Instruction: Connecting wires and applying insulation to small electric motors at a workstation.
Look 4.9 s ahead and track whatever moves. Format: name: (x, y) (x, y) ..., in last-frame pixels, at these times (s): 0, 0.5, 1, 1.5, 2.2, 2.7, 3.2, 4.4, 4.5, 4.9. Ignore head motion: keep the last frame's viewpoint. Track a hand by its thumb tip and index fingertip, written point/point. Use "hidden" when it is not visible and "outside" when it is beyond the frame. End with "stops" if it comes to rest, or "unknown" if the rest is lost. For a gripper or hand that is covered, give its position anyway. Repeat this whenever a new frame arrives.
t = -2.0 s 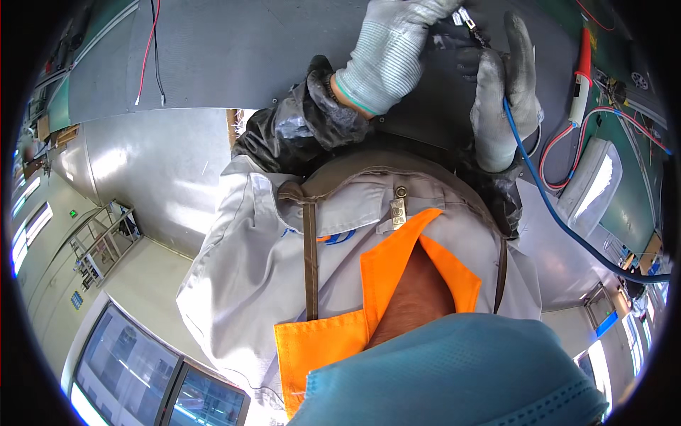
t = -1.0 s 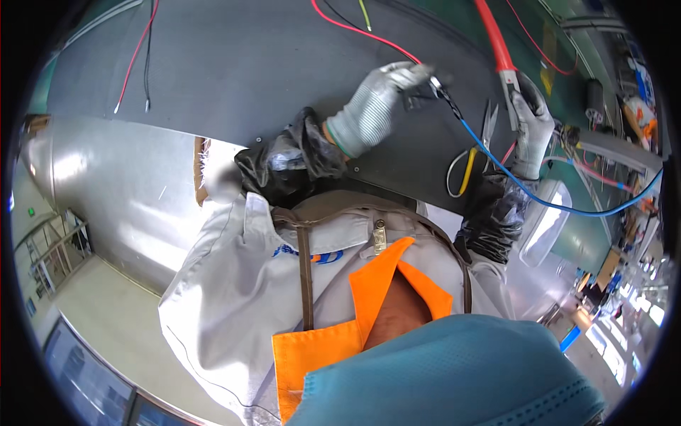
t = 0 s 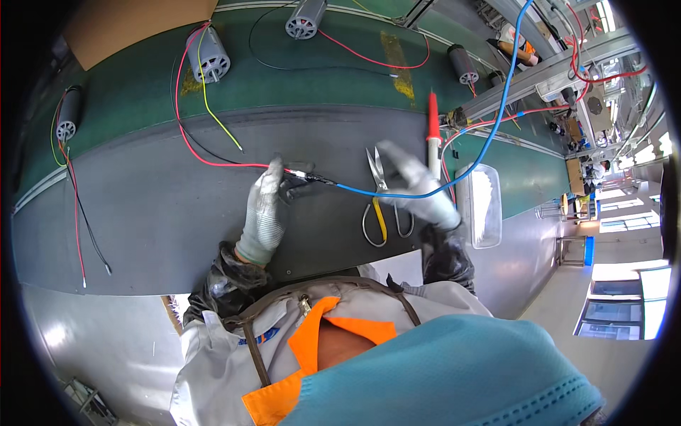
blue test lead with clip: (367, 193) (407, 126) stops
red and black motor lead wires: (197, 154) (105, 142) (94, 157) stops
grey electric motor with wires: (305, 18) (306, 10) (307, 5) (336, 23) (298, 170) (259, 237) (248, 224) (288, 248) (287, 249) (281, 250)
left hand: (273, 161)/(295, 164) (114, 188)/(93, 184) (257, 157)/(263, 134) (251, 147)/(259, 128) (272, 161)/(269, 121) (233, 203)/(240, 191) (192, 216)/(205, 192) (253, 213)/(233, 231) (251, 220)/(232, 232) (238, 222)/(225, 235)
right hand: (380, 199)/(378, 151) (359, 136)/(361, 132) (273, 30)/(272, 26) (342, 27)/(341, 33) (322, 218)/(336, 168) (298, 257)/(276, 237) (216, 304)/(202, 287) (496, 166)/(499, 168) (514, 163)/(515, 163) (363, 195)/(344, 187)

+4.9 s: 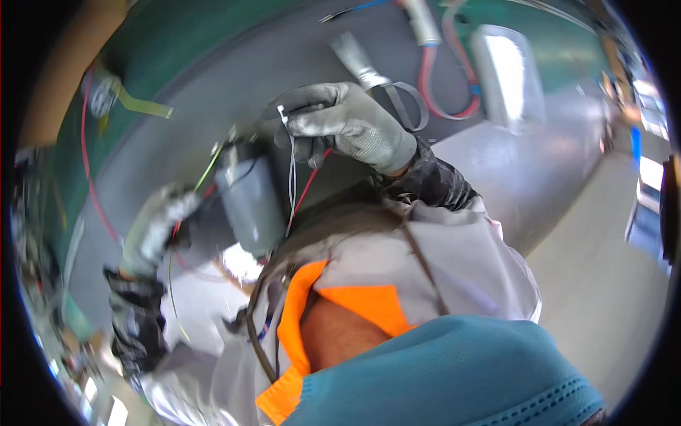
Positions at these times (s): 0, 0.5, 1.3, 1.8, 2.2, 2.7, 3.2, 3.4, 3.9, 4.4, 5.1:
grey electric motor with wires: (250, 200) (212, 220) (199, 249) (218, 224) (220, 220) (226, 214) (223, 218) (229, 208) (237, 219) (235, 214) (235, 212)
white cable tie: (291, 160) (294, 77) (225, 186) (232, 145) (241, 144) (248, 129) (245, 132) (249, 124) (252, 130) (284, 95) (266, 147)
white cable tie: (294, 176) (294, 87) (346, 70) stops
left hand: (198, 191)/(200, 205) (196, 188)/(205, 202) (188, 188)/(206, 202) (207, 163)/(221, 163) (213, 155)/(223, 154) (225, 141)/(229, 144) (226, 146)/(228, 146) (233, 134)/(234, 132) (249, 149)/(246, 135) (248, 156)/(238, 141) (250, 174)/(256, 150)
right hand: (307, 110)/(289, 107) (323, 53)/(315, 43) (260, 185)/(235, 186) (229, 129)/(220, 118) (233, 123)/(225, 99) (244, 118)/(229, 108) (250, 111)/(235, 92) (249, 113)/(227, 104) (258, 122)/(253, 115) (294, 56)/(289, 51) (250, 102)/(250, 117)

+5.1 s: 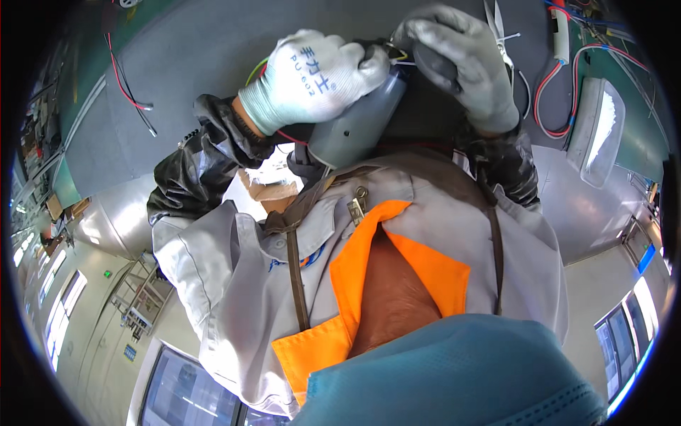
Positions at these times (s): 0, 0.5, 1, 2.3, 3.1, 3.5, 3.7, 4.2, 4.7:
red and white test probe: (560, 30) (560, 30) (560, 30) (560, 30) (560, 30) (560, 30) (560, 30) (560, 30) (562, 11)
blue test lead with clip: hidden hidden hidden hidden outside (517, 82) (504, 72) (488, 79) (470, 20)
grey electric motor with wires: (360, 119) (354, 117) (362, 101) outside outside stops
scissors with yellow handle: (500, 45) (493, 64) (501, 104) hidden (474, 59) stops
white cable tie: (402, 62) (396, 31) (394, 51) hidden hidden hidden hidden hidden hidden
left hand: (351, 78)/(376, 57) (380, 67)/(379, 32) (337, 2)/(390, 1) outside (292, 145)/(297, 144) outside outside outside outside
right hand: (410, 7)/(398, 21) (496, 75)/(503, 52) (520, 141)/(529, 104) outside (388, 70)/(382, 66) (427, 37)/outside (413, 24)/outside (410, 33)/outside (553, 22)/(573, 8)

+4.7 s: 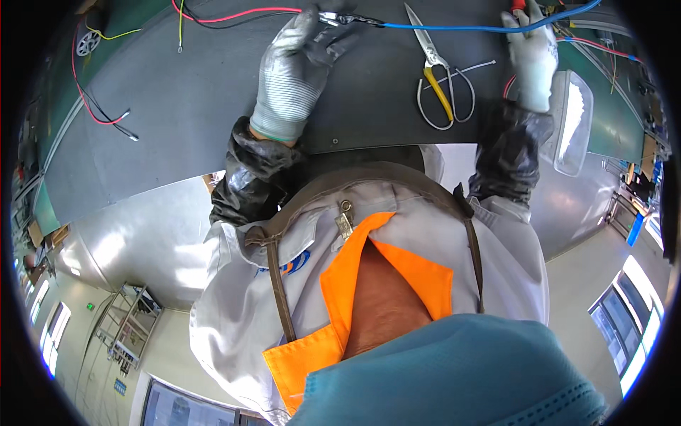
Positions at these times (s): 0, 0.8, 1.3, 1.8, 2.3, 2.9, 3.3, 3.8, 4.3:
red and white test probe: (519, 9) outside (501, 6) outside outside (486, 6) stops
blue test lead with clip: (431, 28) (456, 54) (439, 62) outside outside hidden hidden hidden hidden
grey electric motor with wires: hidden hidden hidden hidden hidden (317, 22) (323, 54) (316, 55) (330, 76)
left hand: (302, 14)/outside (310, 14)/(343, 6) (293, 20)/(329, 13) (165, 79)/(168, 95) (370, 22)/(373, 0) outside (263, 35)/(260, 17) (235, 44)/(258, 37) (355, 67)/(292, 47)
right hand: (511, 21)/(531, 4) outside (515, 45)/(522, 19) (493, 30)/(495, 27) unknown

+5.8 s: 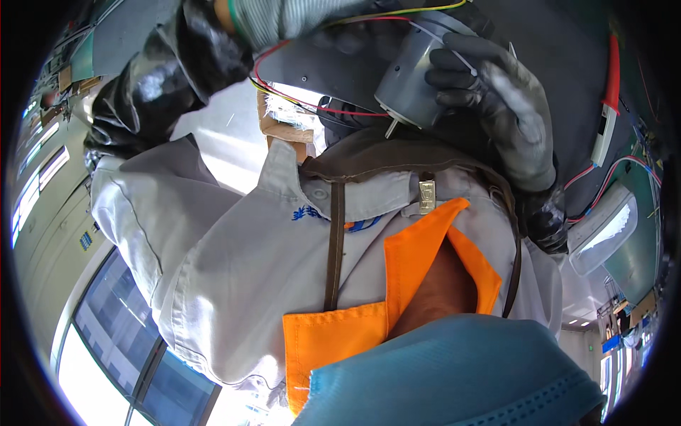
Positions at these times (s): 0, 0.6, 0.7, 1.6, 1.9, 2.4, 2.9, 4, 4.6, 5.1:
grey electric motor with wires: (420, 75) (429, 80) (432, 82) (429, 83) (434, 91) (436, 91) (451, 104) (398, 73) (428, 72) (436, 76)
scissors with yellow handle: (526, 113) (526, 113) (526, 113) (526, 113) (526, 113) (526, 113) (526, 113) (526, 113) (526, 113) (524, 154)
white cable tie: (452, 51) (473, 28) (476, 35) (457, 50) (492, 32) (493, 27) (508, 30) hidden (519, 40) hidden
left hand: (402, 11)/(397, 28) outside outside/(441, 21) outside/(422, 7) (462, 18)/(464, 15) (464, 27)/(470, 17) (479, 32)/outside (431, 34)/(455, 25) (456, 50)/(474, 19) outside
right hand: (496, 65)/(448, 42) (501, 36)/(497, 14) (504, 44)/(500, 22) (471, 83)/(479, 57) (515, 35)/(517, 12) (516, 24)/outside (530, 45)/(526, 29) (518, 36)/(498, 41) (623, 96)/(617, 76) (516, 193)/(540, 161)

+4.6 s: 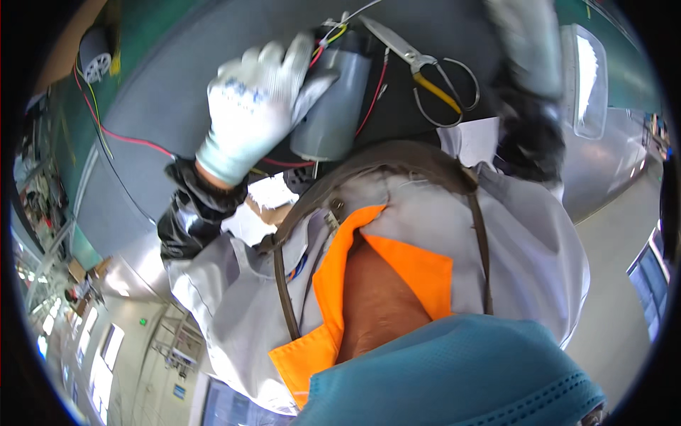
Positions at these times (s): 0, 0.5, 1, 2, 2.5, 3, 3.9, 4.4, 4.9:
blue test lead with clip: outside outside outside outside outside outside (456, 80) (445, 82) (449, 67)
grey electric motor with wires: (332, 98) (331, 102) (327, 107) (343, 88) (312, 83) outside hidden hidden hidden
scissors with yellow handle: (420, 69) (460, 88) (406, 55) (428, 35) (451, 2) stops
white cable tie: (346, 19) hidden hidden hidden (282, 16) hidden hidden hidden hidden
left hand: (318, 75)/(304, 41) (270, 19)/outside (237, 7)/outside (235, 14)/(274, 14) (323, 112)/(292, 68) (164, 90)/(174, 68) (274, 42)/(310, 22) (310, 34)/(336, 20) (326, 56)/(331, 41)
right hand: outside (481, 126)/(474, 83) (398, 91)/(388, 29) (416, 72)/(418, 36) (317, 68)/(325, 68) outside (364, 54)/(350, 8) (365, 46)/outside outside

